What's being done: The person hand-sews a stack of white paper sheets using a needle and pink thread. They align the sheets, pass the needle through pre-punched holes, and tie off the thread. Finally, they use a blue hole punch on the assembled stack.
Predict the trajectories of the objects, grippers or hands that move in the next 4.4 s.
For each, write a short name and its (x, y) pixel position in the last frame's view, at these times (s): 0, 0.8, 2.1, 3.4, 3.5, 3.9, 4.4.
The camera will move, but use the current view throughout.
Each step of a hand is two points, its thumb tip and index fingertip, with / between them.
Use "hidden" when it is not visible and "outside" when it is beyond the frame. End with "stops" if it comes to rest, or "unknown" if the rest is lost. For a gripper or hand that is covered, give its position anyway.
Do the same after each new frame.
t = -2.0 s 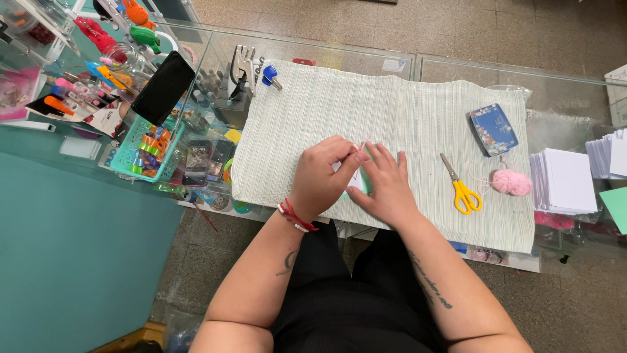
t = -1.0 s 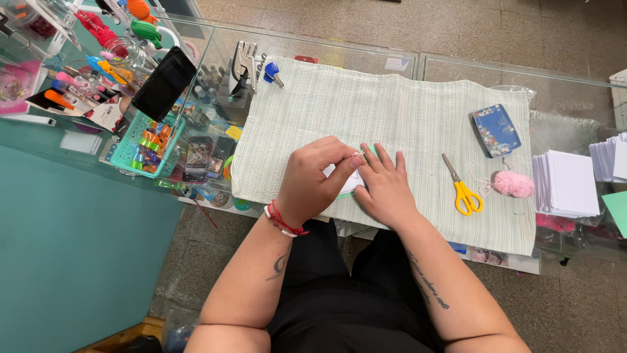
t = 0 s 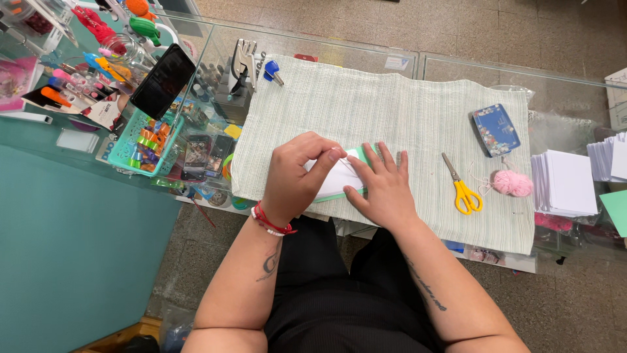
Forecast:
sewn stack of white paper sheets: (335, 176) (333, 172) (356, 171) (350, 170) (350, 170) stops
green paper cover: (361, 157) (362, 158) (371, 168) (367, 162) (363, 160) (356, 156) (356, 160)
needle with pink thread: (345, 161) (321, 173) hidden hidden hidden hidden hidden
left hand: (339, 147)/(345, 154) (303, 176)/(296, 167) (357, 177)/(353, 154) (351, 192)/(350, 161) stops
right hand: (344, 188)/(349, 160) (345, 188)/(349, 159) (398, 173)/(386, 152) (376, 179)/(380, 149) (368, 180)/(371, 151) (353, 186)/(353, 167) (359, 183)/(356, 163)

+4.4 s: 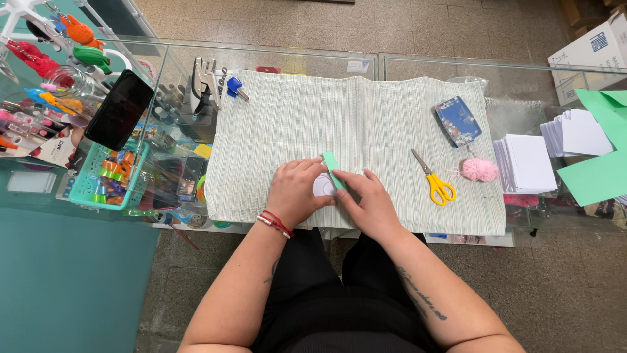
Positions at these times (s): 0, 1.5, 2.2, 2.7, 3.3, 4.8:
blue hole punch: (457, 122) (451, 119) (366, 195) (361, 174) (387, 164) (357, 164)
sewn stack of white paper sheets: (323, 183) (327, 182) (303, 173) (303, 173) (326, 180) (313, 178)
green paper cover: (332, 170) (346, 173) (341, 158) (341, 158) (348, 168) (344, 170)
left hand: (334, 200)/(325, 172) (333, 204)/(324, 171) (351, 183)/(356, 169) (354, 179)/(352, 149) (336, 139)/(337, 131) (337, 146)/(338, 145)
right hand: (339, 191)/(333, 172) (452, 129)/(464, 121) (380, 198)/(375, 197) (394, 173)/(397, 147) (402, 151)/(387, 165) (363, 152)/(363, 157)

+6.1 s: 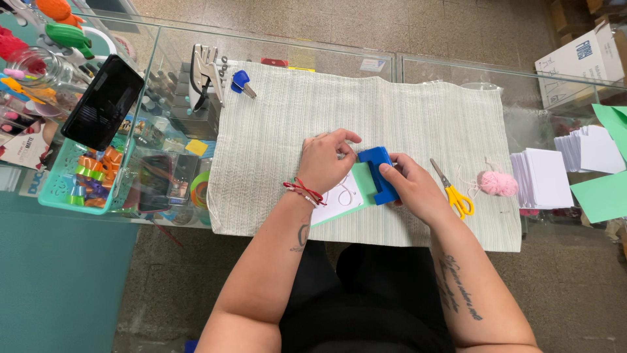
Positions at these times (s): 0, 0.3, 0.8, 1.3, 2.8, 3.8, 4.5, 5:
right hand: (379, 165)/(380, 163) (383, 162)/(384, 156) (380, 169)/(386, 158) (378, 173)/(386, 158) (381, 180)/(382, 169) (379, 174)/(377, 167) (381, 173)/(375, 166) (384, 173)/(377, 166)

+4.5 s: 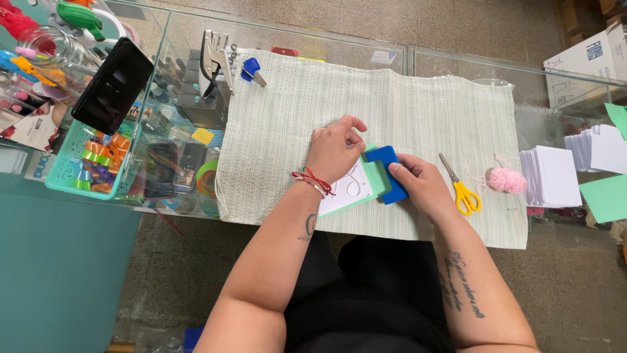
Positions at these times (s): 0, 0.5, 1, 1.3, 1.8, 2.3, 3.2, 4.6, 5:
blue hole punch: (388, 175) (389, 175) (390, 175) (389, 175) (391, 176) (398, 184) (403, 193) stops
right hand: (391, 164)/(385, 157) (394, 164)/(386, 158) (394, 166)/(386, 159) (393, 167)/(387, 159) (393, 165)/(388, 155) (401, 172)/(395, 163) (407, 184)/(400, 173) (407, 188)/(402, 179) (407, 188)/(400, 179)

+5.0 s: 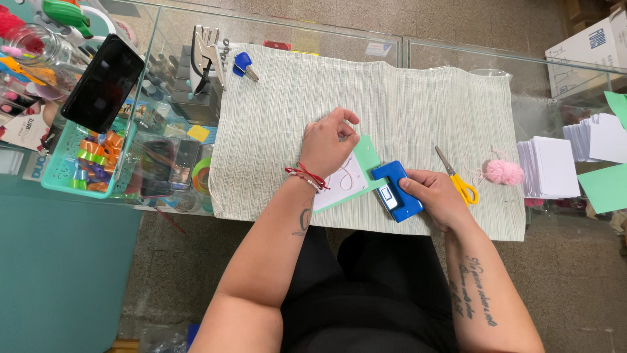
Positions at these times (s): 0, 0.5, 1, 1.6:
blue hole punch: (397, 191) (397, 191) (397, 191) (412, 165)
right hand: (401, 182)/(395, 173) (400, 181)/(394, 173) (401, 181)/(395, 172) (418, 152)/(421, 148)

